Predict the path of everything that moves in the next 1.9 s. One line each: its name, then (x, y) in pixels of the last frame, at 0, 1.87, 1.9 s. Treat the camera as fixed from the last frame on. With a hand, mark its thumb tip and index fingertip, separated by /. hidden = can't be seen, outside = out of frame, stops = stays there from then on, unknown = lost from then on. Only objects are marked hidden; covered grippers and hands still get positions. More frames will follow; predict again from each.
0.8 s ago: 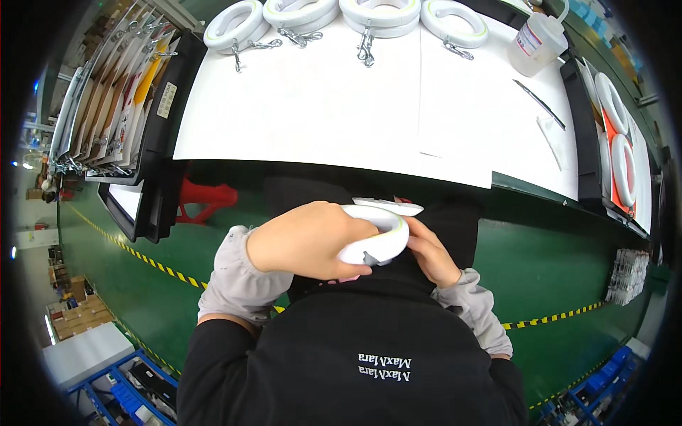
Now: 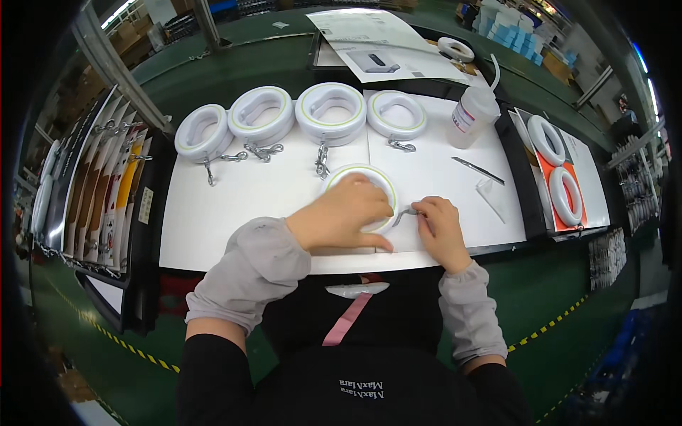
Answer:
white ring-shaped retractable leash with metal clasp: (360, 198) (340, 196) (340, 196)
left hand: (382, 242)/(387, 214) (316, 93)/(307, 72) (306, 55)/(295, 34)
right hand: (427, 220)/(419, 207) outside unknown

